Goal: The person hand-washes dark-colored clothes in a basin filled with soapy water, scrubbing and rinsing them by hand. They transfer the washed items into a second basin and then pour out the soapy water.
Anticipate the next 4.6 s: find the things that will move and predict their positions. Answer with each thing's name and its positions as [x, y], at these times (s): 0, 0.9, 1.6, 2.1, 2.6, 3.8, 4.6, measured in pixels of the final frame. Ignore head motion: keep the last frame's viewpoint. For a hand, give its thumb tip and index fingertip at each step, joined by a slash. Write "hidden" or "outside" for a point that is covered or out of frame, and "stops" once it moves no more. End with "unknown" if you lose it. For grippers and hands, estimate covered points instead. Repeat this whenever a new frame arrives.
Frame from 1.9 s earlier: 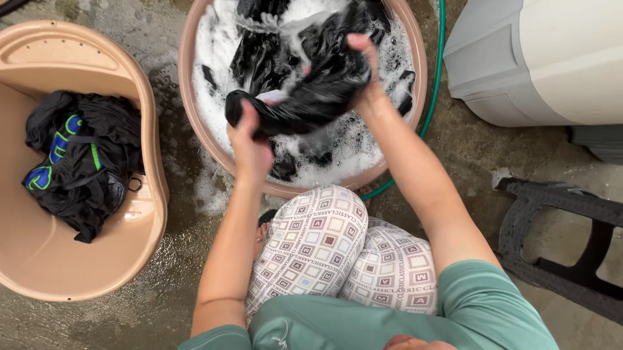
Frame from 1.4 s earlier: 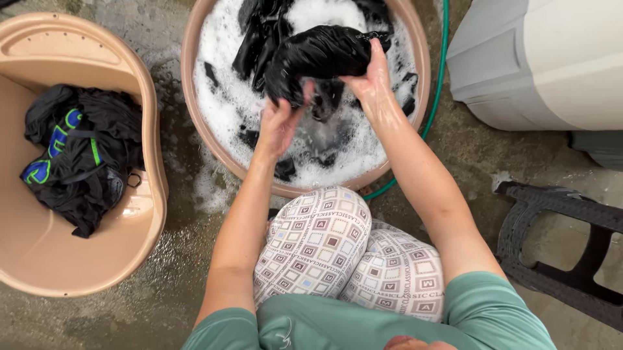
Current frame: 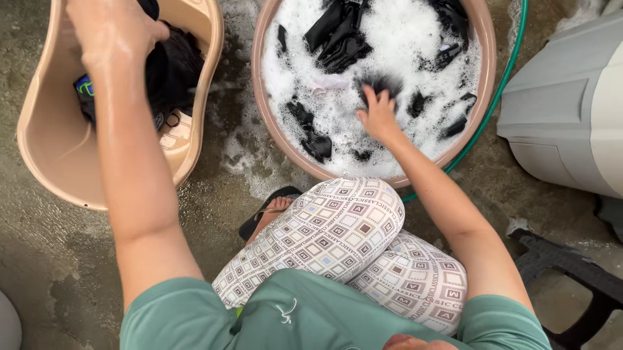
black garment: [167, 63] [203, 57] stops
charcoal garment with lilac patch: [378, 89] [377, 110] [439, 74] [402, 119] [351, 102] [150, 92] [150, 92]
left hand: [175, 33]/[135, 17] [356, 120]/[360, 77] [388, 104]/[381, 62] [393, 139]/[410, 118] [340, 70]/[352, 74] [330, 114]/[332, 102] [354, 62]/[350, 56]
right hand: [361, 112]/[367, 102] [392, 106]/[390, 102] [502, 65]/[493, 55] [414, 82]/[392, 82] [350, 113]/[352, 111] [377, 131]/[376, 119] [437, 74]/[440, 64]

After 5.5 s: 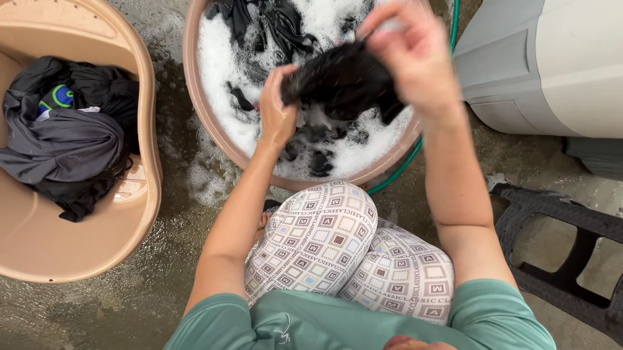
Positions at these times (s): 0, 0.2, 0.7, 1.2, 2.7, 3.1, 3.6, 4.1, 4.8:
black garment: [343, 83] [334, 65] [314, 123] [396, 42] [330, 60] [323, 67] [254, 115] [105, 198] [105, 198]
left hand: [303, 94]/[301, 70] [319, 72]/[321, 53] [310, 133]/[308, 99] [330, 94]/[327, 73] [290, 33]/[306, 27] [298, 20]/[321, 38] [252, 71]/[228, 65] [203, 122]/[171, 91] [310, 87]/[314, 60]
right hand: [365, 51]/[359, 37] [332, 104]/[346, 24] [324, 103]/[323, 103] [441, 23]/outside [371, 87]/[360, 58] [341, 97]/[357, 78] [270, 169]/[267, 151] [320, 150]/[319, 138] [405, 81]/[400, 60]

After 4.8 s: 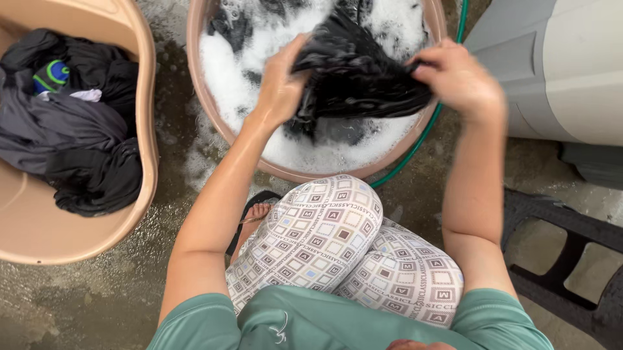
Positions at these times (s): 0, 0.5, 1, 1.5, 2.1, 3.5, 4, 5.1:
black garment: [355, 78] [321, 104] [345, 89] [325, 114] [414, 45] [381, 52] [378, 63] [56, 70]
left hand: [316, 73]/[321, 45] [317, 112]/[314, 93] [301, 93]/[308, 72] [320, 118]/[316, 93] [327, 109]/[317, 94] [364, 44]/[354, 2] [341, 51]/[347, 47] [308, 86]/[307, 88]
right hand: [412, 72]/[408, 50] [328, 114]/[323, 99] [377, 98]/[382, 53] [327, 118]/[326, 90] [477, 18]/[481, 14] [408, 100]/[402, 42] [395, 59]/[405, 30] [415, 114]/[420, 101]

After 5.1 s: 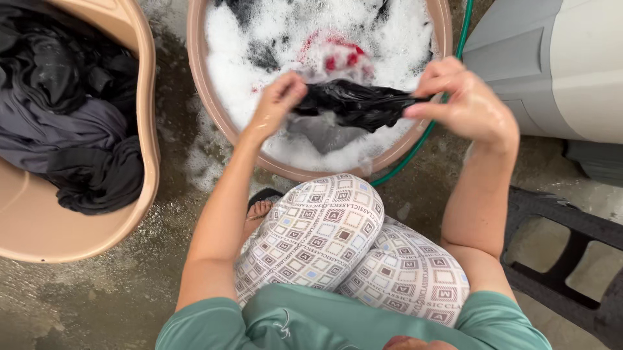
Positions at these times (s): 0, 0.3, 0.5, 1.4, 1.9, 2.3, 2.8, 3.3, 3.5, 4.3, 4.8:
small black garment: [355, 103] [325, 80] [318, 104] [324, 97] [335, 105] [341, 100] [357, 88] [307, 114] [251, 116] [29, 95] [29, 95]
red garment: [336, 56] [336, 56] [336, 56] [336, 56] [336, 56] [336, 56] [336, 56] [336, 56] [336, 56] [346, 85] [373, 67]
left hand: [305, 89]/[305, 91] [307, 103]/[299, 81] [301, 123]/[298, 108] [309, 136]/[303, 84] [319, 134]/[307, 93] [366, 113]/[382, 88] [326, 63]/[342, 72] [334, 87]/[327, 80] [252, 46]/[247, 38] [298, 113]/[307, 89] [363, 63]/[372, 51]
right hand: [411, 119]/[415, 106] [351, 100]/[356, 79] [320, 129]/[330, 105] [342, 132]/[342, 116] [329, 111]/[327, 101] [393, 67]/[363, 75] [366, 67]/[362, 58] [280, 136]/[275, 132] [263, 132]/[251, 131] [402, 86]/[397, 70] [369, 92]/[379, 38]

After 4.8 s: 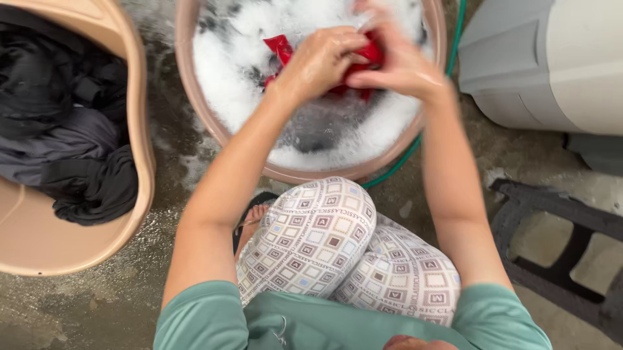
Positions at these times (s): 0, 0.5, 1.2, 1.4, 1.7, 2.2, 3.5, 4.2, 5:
red garment: [352, 66] [336, 79] [480, 116] [358, 98] [321, 80] [374, 43] [310, 81] [69, 142] [54, 161]
left hand: [351, 60]/[361, 48] [298, 131]/[298, 119] unknown
right hand: [360, 89]/[367, 34] [320, 122]/[318, 115] [479, 94]/[483, 54] [385, 93]/[388, 75] [306, 127]/[306, 120] [444, 11]/[430, 5] [294, 125]/[301, 107] [279, 152]/[274, 143] [381, 77]/[372, 63]

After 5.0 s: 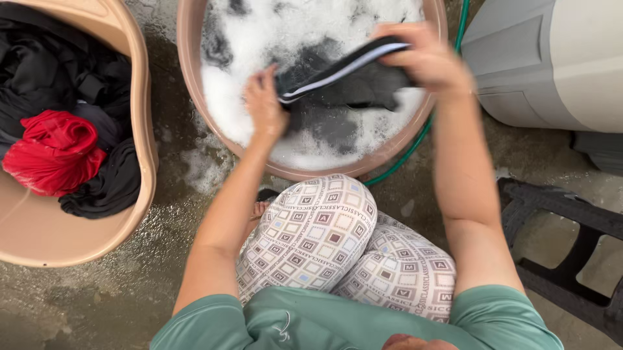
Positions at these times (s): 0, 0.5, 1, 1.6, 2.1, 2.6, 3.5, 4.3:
gray garment with striped black trim: [343, 83] [329, 123] [352, 51] [293, 83] [321, 54] [339, 92] [297, 77] [279, 120]
left hand: [272, 106]/[277, 64] [295, 148]/[295, 136] [295, 82]/[289, 79] [254, 137]/[236, 89] [285, 39]/[280, 48] [345, 121]/[340, 113] [248, 87]/[266, 76] [309, 79]/[309, 66]
right hand: [383, 68]/[374, 54] [314, 100]/[316, 85] [409, 13]/outside [309, 75]/[316, 46] [351, 46]/[340, 32] [342, 68]/[321, 61] [331, 54]/[318, 55] [283, 151]/[265, 142]

